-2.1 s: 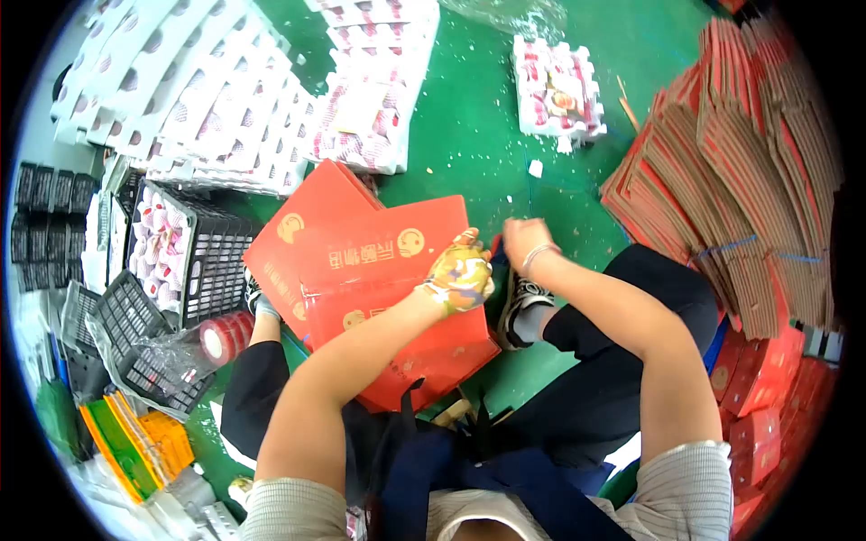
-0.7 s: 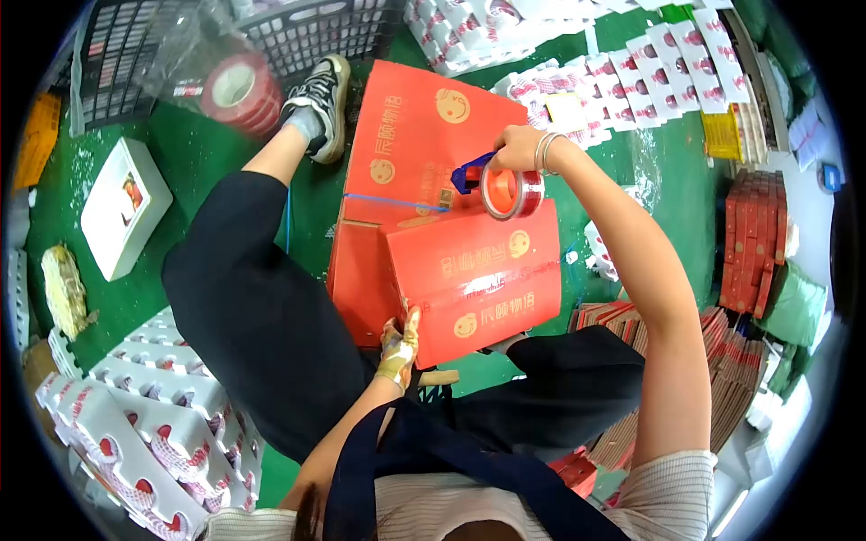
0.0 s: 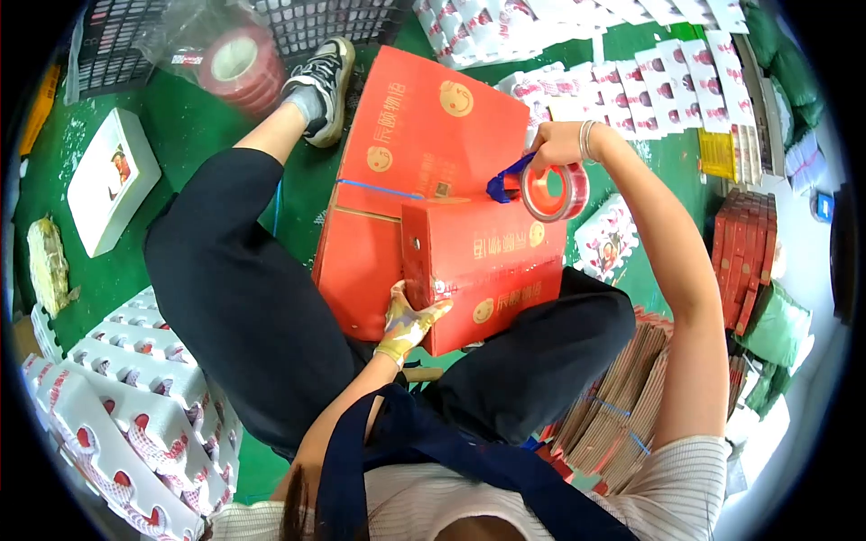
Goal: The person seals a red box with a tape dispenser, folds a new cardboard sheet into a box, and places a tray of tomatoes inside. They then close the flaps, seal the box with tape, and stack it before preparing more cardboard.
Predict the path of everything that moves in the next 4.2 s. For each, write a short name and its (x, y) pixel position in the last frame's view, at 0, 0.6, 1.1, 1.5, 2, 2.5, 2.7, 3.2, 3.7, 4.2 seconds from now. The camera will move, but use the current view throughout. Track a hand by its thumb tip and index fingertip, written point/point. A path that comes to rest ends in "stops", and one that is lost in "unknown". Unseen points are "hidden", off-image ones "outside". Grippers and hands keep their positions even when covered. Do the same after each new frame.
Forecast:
red cardboard box: (484, 268) (476, 265) (496, 268) (524, 281) (562, 272) (602, 295) (604, 297) (645, 295) (517, 278) (491, 235)
blue and orange tape dispenser: (541, 187) (533, 256) (492, 382) (505, 393) (518, 352) (523, 336) (527, 337) (564, 347) (530, 320) (460, 363)
left hand: (446, 304)/(408, 285) (433, 278)/(402, 266) (449, 255)/(420, 252) (511, 278)/(441, 238) (559, 299)/(534, 242) (600, 286)/(621, 302) (603, 290)/(621, 298) (640, 288)/(681, 262) (529, 273)/(552, 188) (544, 215)/(458, 110)
right hand: (541, 172)/(545, 174) (546, 260)/(556, 228) (490, 398)/(517, 376) (506, 404)/(529, 380) (522, 359)/(535, 345) (526, 348)/(528, 340) (531, 349)/(528, 341) (563, 362)/(572, 344) (544, 330)/(543, 304) (475, 374)/(490, 337)

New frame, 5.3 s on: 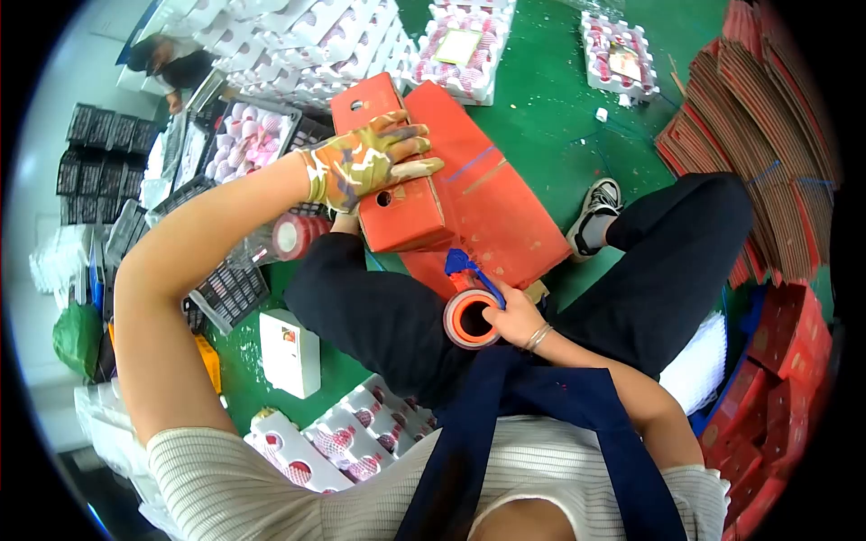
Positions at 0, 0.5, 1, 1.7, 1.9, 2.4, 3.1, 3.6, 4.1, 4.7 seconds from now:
red cardboard box: (395, 169) (400, 180) (399, 172) (402, 159) (393, 145) (394, 154) (384, 152) (817, 379) (786, 420) (786, 420)
blue and orange tape dispenser: (471, 303) (570, 264) (491, 294) (472, 260) (433, 209) (493, 101) (563, 174) hidden (756, 478) (746, 308)
left hand: (386, 191)/(438, 165) (395, 222)/(418, 133) (405, 207)/(416, 116) (408, 161)/(406, 84) (410, 130)/(410, 64) (402, 83)/(408, 51) (382, 101)/(370, 42) unknown
right hand: (486, 310)/(486, 276) (588, 266)/(578, 243) (508, 295)/(501, 270) (493, 255)/(468, 226) (458, 200)/(427, 184) (503, 107)/(476, 106) (554, 172)/(545, 160) unknown

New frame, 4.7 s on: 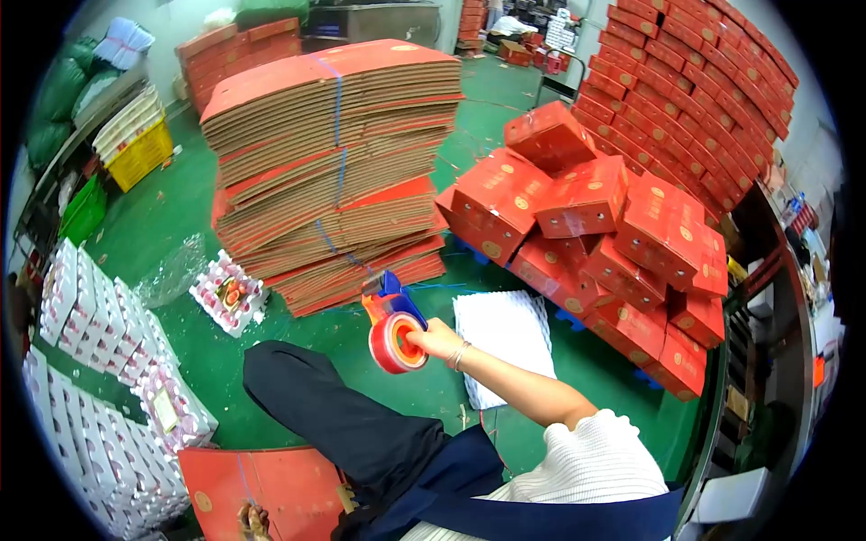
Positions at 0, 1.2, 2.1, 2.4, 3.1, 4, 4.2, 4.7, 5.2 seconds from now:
blue and orange tape dispenser: (395, 329) (371, 376) stops
bundle of flat red cardboard: (332, 92) (332, 92) (332, 92) (325, 93) (310, 95) (319, 113) (321, 108) (329, 162) (364, 247)
left hand: (251, 512)/(244, 502) (213, 417)/(206, 413) (238, 426)/(156, 333) (286, 349)/(95, 211) (147, 174)/(145, 160) (262, 80)/(255, 74) (261, 76)/(253, 72) (197, 245)/(214, 249) (197, 263)/(215, 264)
right hand: (407, 335)/(406, 342) (338, 220)/(343, 210) (450, 360)/(452, 363) (455, 329)/(452, 328) (323, 71)/(335, 65) (315, 40)/(331, 49) (313, 48)/(326, 58) (332, 55)/(341, 54) (517, 183)/(515, 190)

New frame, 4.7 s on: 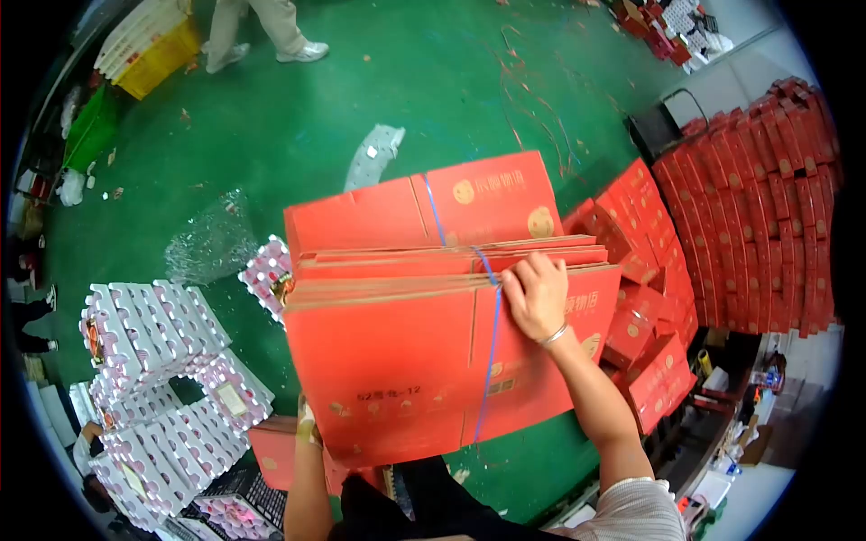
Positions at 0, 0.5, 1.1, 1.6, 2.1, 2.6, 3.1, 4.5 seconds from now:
bundle of flat red cardboard: (453, 352) (454, 375) (448, 464) (465, 504) (431, 265) (416, 257) (402, 263) (397, 262)
left hand: (307, 383)/(320, 375) (314, 401)/(329, 397) (312, 452)/(323, 463) (263, 535)/(290, 539) (302, 371)/(293, 351) (334, 354)/(310, 341) stops
right hand: (505, 275)/(516, 278) (585, 339)/(581, 325) (536, 427)/(522, 422) (563, 440)/(545, 431) (597, 340)/(584, 340) (434, 234)/(424, 224) (434, 240)/(431, 233) (438, 249)/(437, 238)

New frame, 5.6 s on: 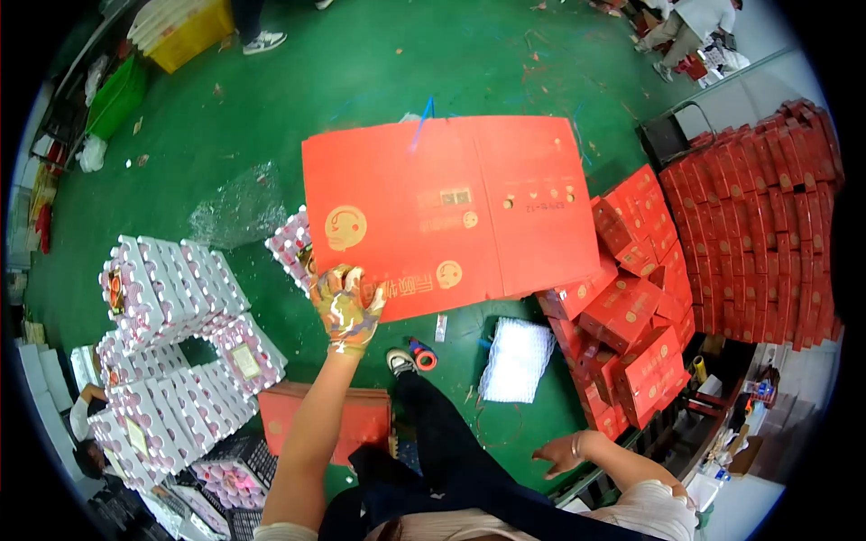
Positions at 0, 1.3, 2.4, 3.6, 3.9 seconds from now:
bundle of flat red cardboard: (449, 214) (437, 281) (438, 328) (379, 329) (345, 324)
left hand: (379, 289)/(360, 274) (317, 309)/(322, 305) (294, 328)/(297, 321) (356, 370)/(364, 363) (335, 359)/(332, 359)
right hand: (539, 453)/(538, 445) (563, 226)/(552, 231) (553, 318)/(548, 310) (404, 383)/(394, 358) (373, 364)/(365, 351)

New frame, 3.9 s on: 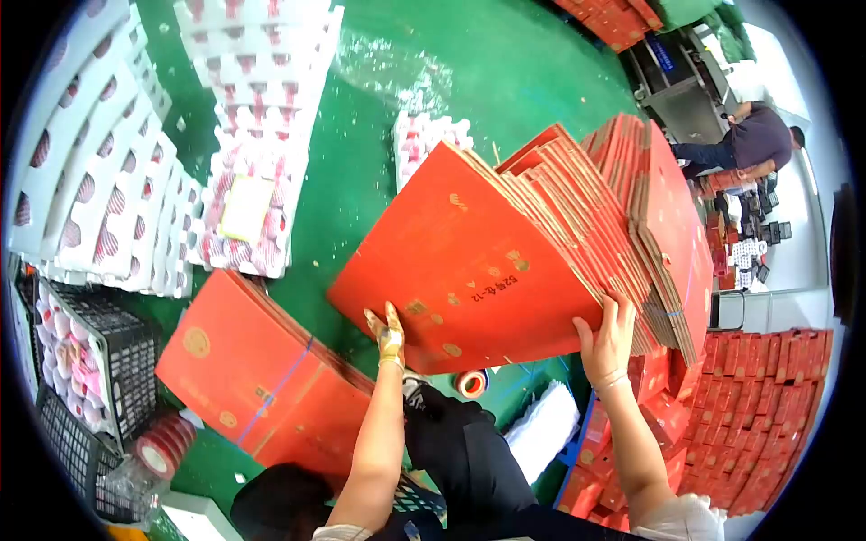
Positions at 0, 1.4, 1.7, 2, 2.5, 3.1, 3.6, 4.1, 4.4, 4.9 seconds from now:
bundle of flat red cardboard: (487, 264) (493, 269) (493, 269) (493, 269) (556, 317) (665, 448) hidden hidden hidden hidden
flat red cardboard sheet: hidden (475, 306) (475, 306) (475, 306) (492, 304) (548, 346) (494, 376) outside (279, 505) (280, 494)
left hand: (388, 309)/(367, 308) (392, 486)/(393, 482) (391, 483)/(389, 475) (352, 469)/(346, 461) (525, 366)/(499, 327) (575, 404)/(558, 360) (299, 538)/(291, 527) outside outside/(253, 528) (263, 485)/(241, 466)
right hand: (581, 327)/(605, 296) (432, 478)/(432, 475) (499, 443)/(504, 429) (643, 311)/(629, 299) (620, 332)/(600, 309) (679, 365)/(683, 356) (557, 381)/(595, 363) outside (384, 502)/(373, 495) outside/(214, 493)

